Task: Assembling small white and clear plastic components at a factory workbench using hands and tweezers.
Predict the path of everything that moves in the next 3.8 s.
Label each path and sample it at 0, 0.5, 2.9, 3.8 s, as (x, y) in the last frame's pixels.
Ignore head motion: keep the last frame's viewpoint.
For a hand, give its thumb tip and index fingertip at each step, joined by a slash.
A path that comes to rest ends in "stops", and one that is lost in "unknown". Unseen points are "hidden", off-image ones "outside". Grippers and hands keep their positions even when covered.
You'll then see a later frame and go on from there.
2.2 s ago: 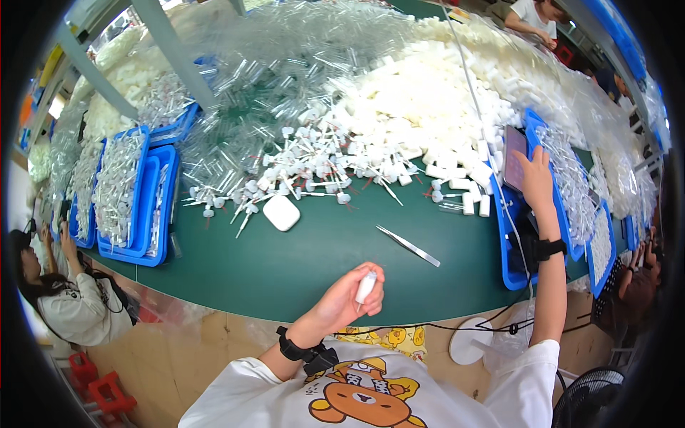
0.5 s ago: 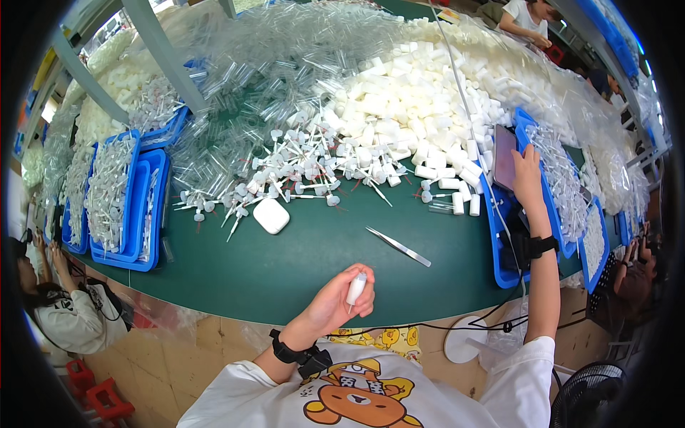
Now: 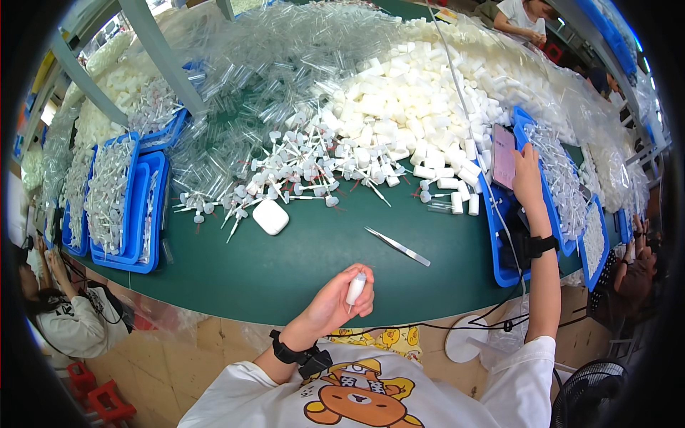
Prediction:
right hand: (522, 172)/(514, 153) (521, 174)/(513, 154) (513, 123)/(512, 125) (527, 139)/(523, 137)

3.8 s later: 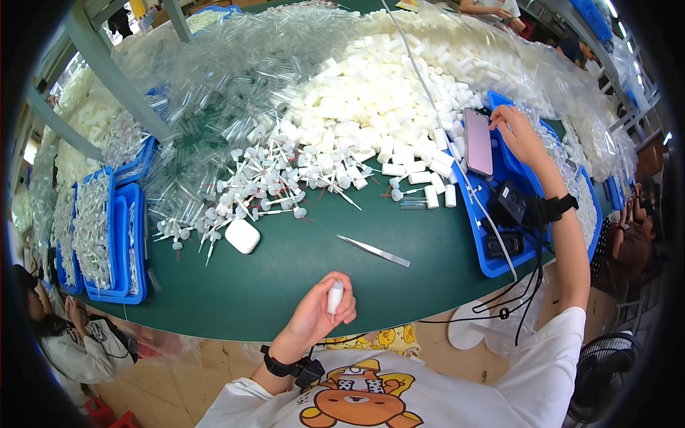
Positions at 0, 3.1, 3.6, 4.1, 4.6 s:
right hand: (501, 120)/(497, 119) (499, 143)/(495, 144) (498, 146)/(494, 147) (499, 148)/(493, 148) (496, 152)/(489, 149)

